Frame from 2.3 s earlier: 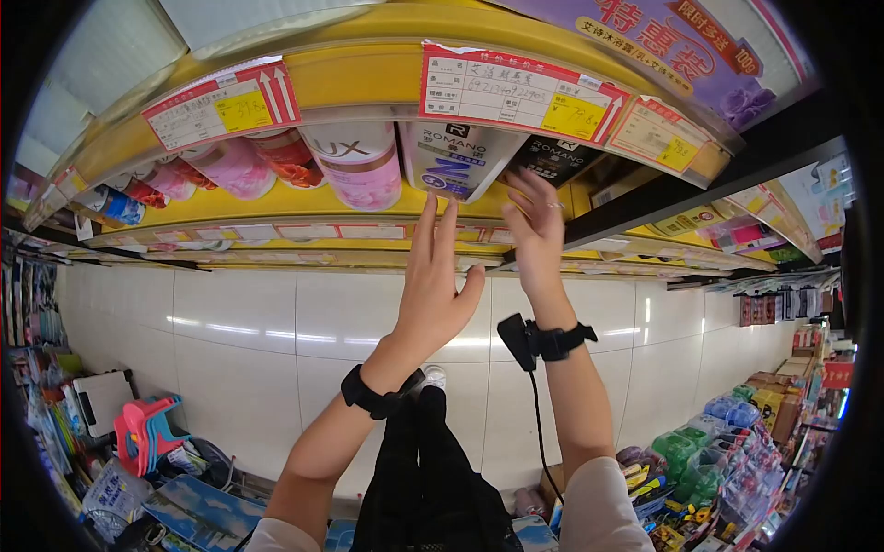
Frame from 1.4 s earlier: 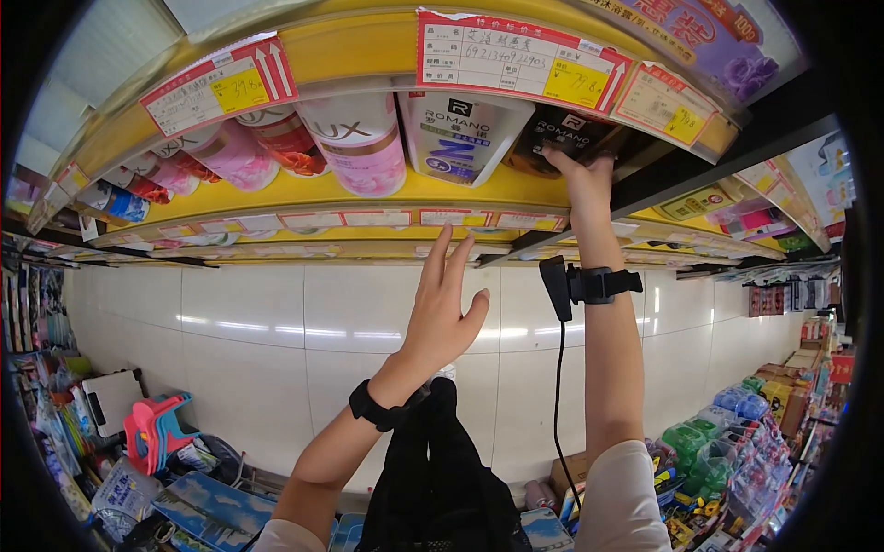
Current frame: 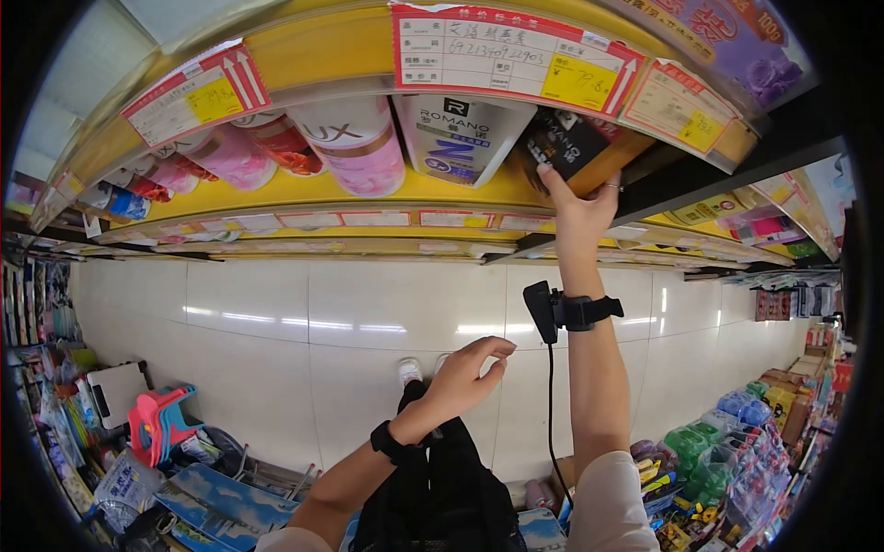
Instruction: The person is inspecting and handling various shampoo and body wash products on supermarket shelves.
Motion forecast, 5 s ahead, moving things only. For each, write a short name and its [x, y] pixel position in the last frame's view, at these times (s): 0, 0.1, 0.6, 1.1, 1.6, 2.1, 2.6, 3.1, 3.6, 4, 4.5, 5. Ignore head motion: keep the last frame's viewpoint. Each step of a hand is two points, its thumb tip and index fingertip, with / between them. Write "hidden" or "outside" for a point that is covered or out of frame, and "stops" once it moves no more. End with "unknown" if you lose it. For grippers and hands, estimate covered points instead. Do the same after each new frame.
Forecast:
amber Romano pump bottle with black label: [573, 149] [579, 150] [595, 211] [538, 307] [497, 350] [479, 354] [479, 360] [505, 351] [546, 280] [596, 221] [586, 170] [558, 148]
left hand: [501, 360]/[509, 346] [500, 368]/[506, 355] [485, 363]/[491, 342] [497, 302]/[497, 286] [454, 332]/[467, 337] [430, 337]/[449, 343] [432, 340]/[450, 348] [463, 336]/[468, 334] [504, 272]/[497, 240] [543, 276]/[522, 205] [556, 262]/[546, 188] [515, 286]/[512, 234]
right hand: [545, 161]/[584, 148] [553, 156]/[593, 145] [567, 253]/[605, 232] [529, 351]/[548, 313] [536, 362]/[511, 351] [521, 363]/[492, 356] [520, 367]/[491, 361] [542, 367]/[518, 352] [535, 325]/[566, 275] [569, 257]/[608, 223] [566, 193]/[600, 166] [550, 160]/[579, 130]

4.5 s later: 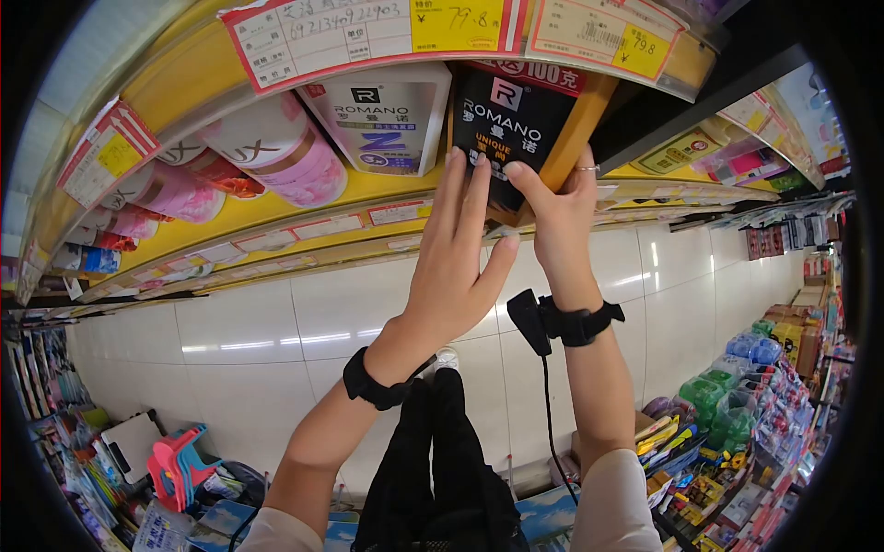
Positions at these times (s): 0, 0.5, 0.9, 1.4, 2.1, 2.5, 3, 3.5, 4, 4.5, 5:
amber Romano pump bottle with black label: [525, 131] [494, 114] [500, 118] stops
red and gold Bawang shampoo box: hidden hidden hidden hidden hidden hidden [638, 135] [638, 135] [644, 138] [626, 194] [665, 292]
left hand: [511, 238]/[483, 160] [475, 271]/[463, 217] [456, 296]/[451, 253] [447, 339]/[446, 307] [440, 378]/[440, 356] [439, 367]/[444, 354] [562, 346]/[563, 334] [666, 205]/[663, 152] [659, 196]/[642, 160] [645, 217]/[635, 213] [683, 289]/[652, 235]
right hand: [509, 161]/[545, 125] [489, 130]/[518, 92] [488, 135]/[519, 106] [487, 145]/[518, 116] [498, 277]/[534, 241] [496, 305]/[517, 271] [617, 274]/[626, 245] [695, 152]/[709, 114] [700, 184]/[719, 152] [665, 205]/[668, 153] [700, 289]/[707, 240]

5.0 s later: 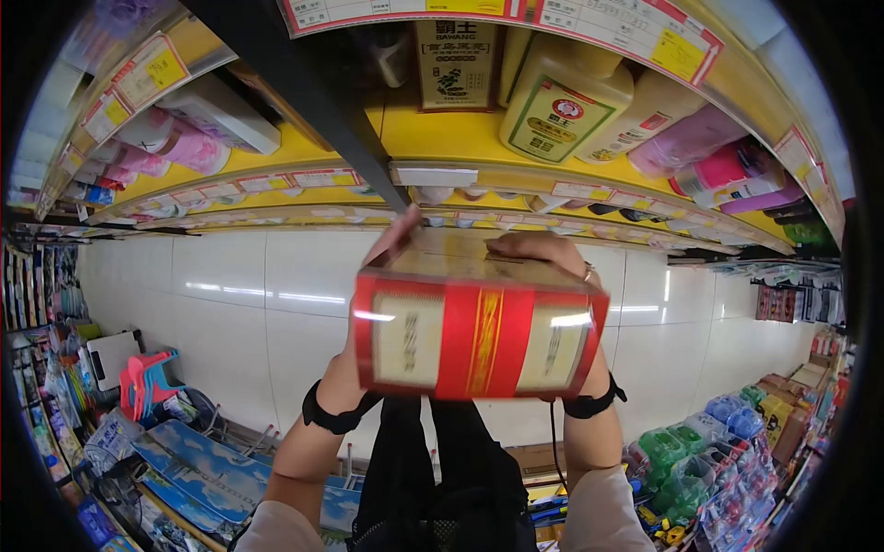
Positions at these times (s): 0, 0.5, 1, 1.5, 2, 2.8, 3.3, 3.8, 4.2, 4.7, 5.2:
red and gold Bawang shampoo box: [477, 310] [461, 306] [459, 281] [486, 288] [503, 295] [485, 302] [459, 155] [434, 89] [414, 90] [436, 94] [436, 99]
left hand: [443, 307]/[407, 223] [427, 301]/[427, 295] [414, 275]/[419, 278] [422, 278]/[444, 277] [452, 287]/[467, 280] [432, 303]/[436, 278] [410, 221]/[398, 168] [423, 231]/[416, 176] [409, 282]/[418, 254] [425, 300]/[438, 275] [421, 329]/[433, 310]
right hand: [483, 318]/[505, 243] [475, 298]/[483, 271] [465, 318]/[477, 278] [518, 313]/[505, 289] [538, 318]/[523, 296] [490, 334]/[501, 299] [486, 199]/[506, 159] [458, 102]/[482, 67] [442, 101]/[468, 56] [463, 110]/[478, 86] [615, 133]/[640, 101]

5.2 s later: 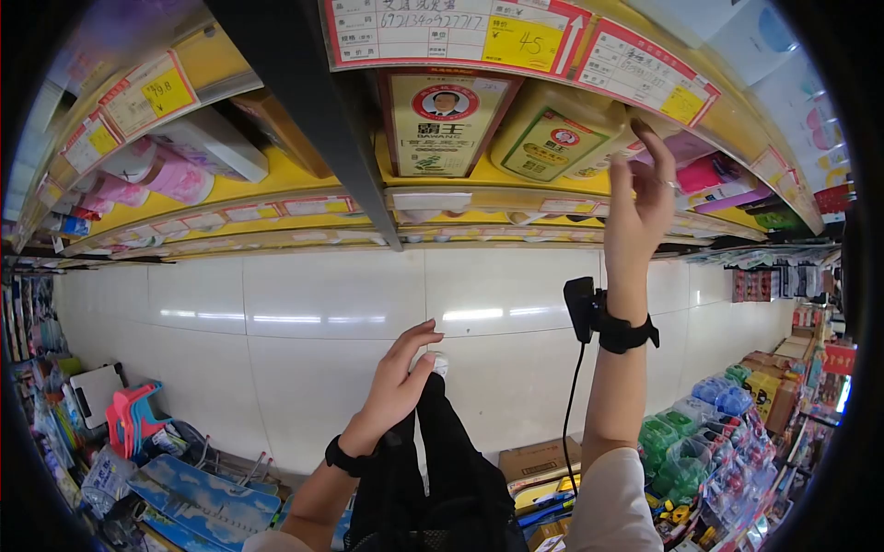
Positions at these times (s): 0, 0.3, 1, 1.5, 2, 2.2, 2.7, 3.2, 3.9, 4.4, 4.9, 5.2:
yellow Bawang pump bottle: [555, 135] [558, 138] [552, 179] [555, 221] [628, 289] [629, 311] [585, 308] [560, 309] [546, 327] [539, 330] [543, 333] [555, 318]
left hand: [431, 351]/[440, 332] [433, 358]/[443, 341] [431, 371]/[445, 358] [516, 241]/[538, 157] [585, 304]/[618, 241] [614, 342]/[597, 267] [571, 335]/[550, 311] [531, 319]/[532, 310] [504, 332]/[521, 332] [499, 337]/[513, 333] [511, 340]/[514, 333] [537, 334]/[523, 315]
right hand: [614, 161]/[636, 130] [572, 142]/[613, 101] [539, 204]/[594, 154] [540, 239]/[582, 192] [616, 306]/[657, 245] [626, 342]/[643, 262] [612, 277]/[594, 259] [569, 331]/[559, 300] [553, 344]/[547, 320] [549, 346]/[542, 326] [548, 355]/[549, 327] [559, 344]/[565, 308]

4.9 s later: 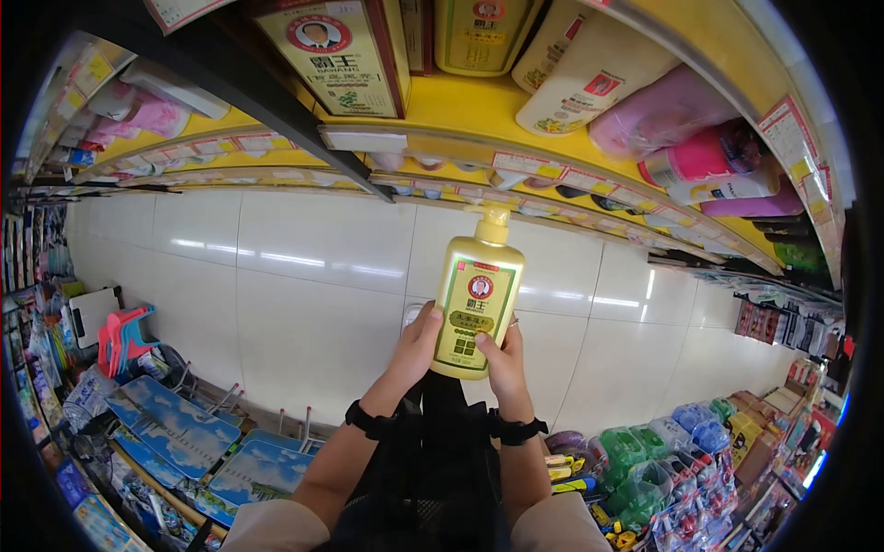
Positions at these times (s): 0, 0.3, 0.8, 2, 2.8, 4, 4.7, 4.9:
yellow Bawang pump bottle: [477, 306] [489, 292] [487, 173] [464, 71] stops
cream shampoo bottle with orange cap: [591, 86] [591, 86] [591, 86] [591, 86] [591, 86] [615, 239] [584, 271] [580, 272]
left hand: [435, 305]/[449, 300] [460, 304]/[456, 280] [449, 197]/[444, 161] [443, 161]/[437, 103] [536, 179]/[532, 93] [595, 261]/[588, 204] [561, 248]/[568, 245] [561, 253]/[566, 248]
right hand: [474, 331]/[485, 301] [486, 321]/[504, 283] [485, 200]/[512, 150] [467, 98]/[480, 53] [581, 181]/[610, 140] [619, 260]/[671, 183] [615, 256]/[578, 240] [610, 257]/[577, 242]

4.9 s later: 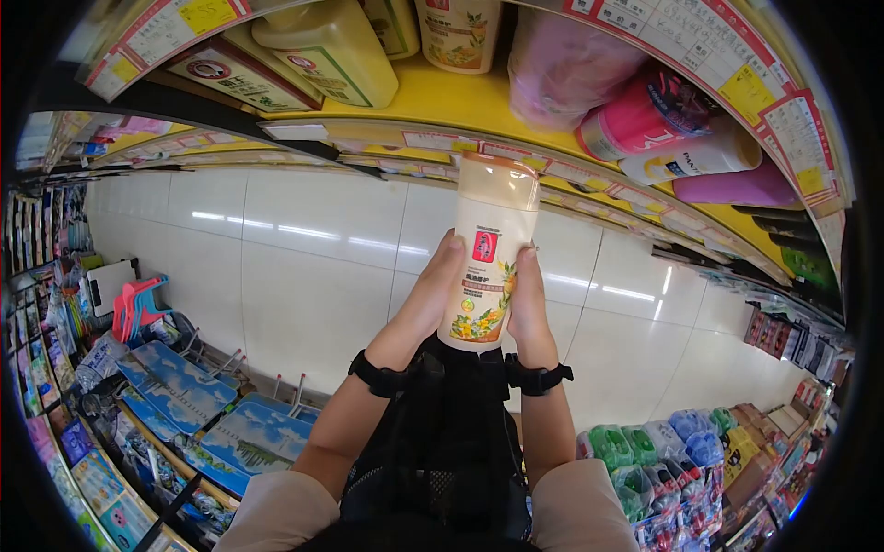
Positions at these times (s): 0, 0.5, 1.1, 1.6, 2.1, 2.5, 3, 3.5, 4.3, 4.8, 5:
cream shampoo bottle with orange cap: [488, 254] [469, 276] [451, 306] [450, 320] [448, 313] [450, 318] [451, 321] [456, 289] [452, 82] [436, 57] [442, 54]
left hand: [455, 232]/[478, 227] [455, 245]/[473, 251] [440, 276]/[460, 285] [437, 293]/[458, 300] [436, 285]/[458, 293] [440, 293]/[457, 300] [443, 298]/[454, 301] [453, 274]/[455, 270] [428, 95]/[421, 66] [413, 127]/[384, 60] [414, 131]/[388, 61]
right hand: [528, 239]/[503, 222] [482, 263]/[481, 247] [457, 289]/[451, 284] [454, 302]/[449, 300] [454, 296]/[447, 292] [454, 300]/[446, 298] [455, 303]/[448, 300] [465, 277]/[459, 267] [447, 147]/[487, 84] [432, 85]/[466, 29] [432, 87]/[468, 35]

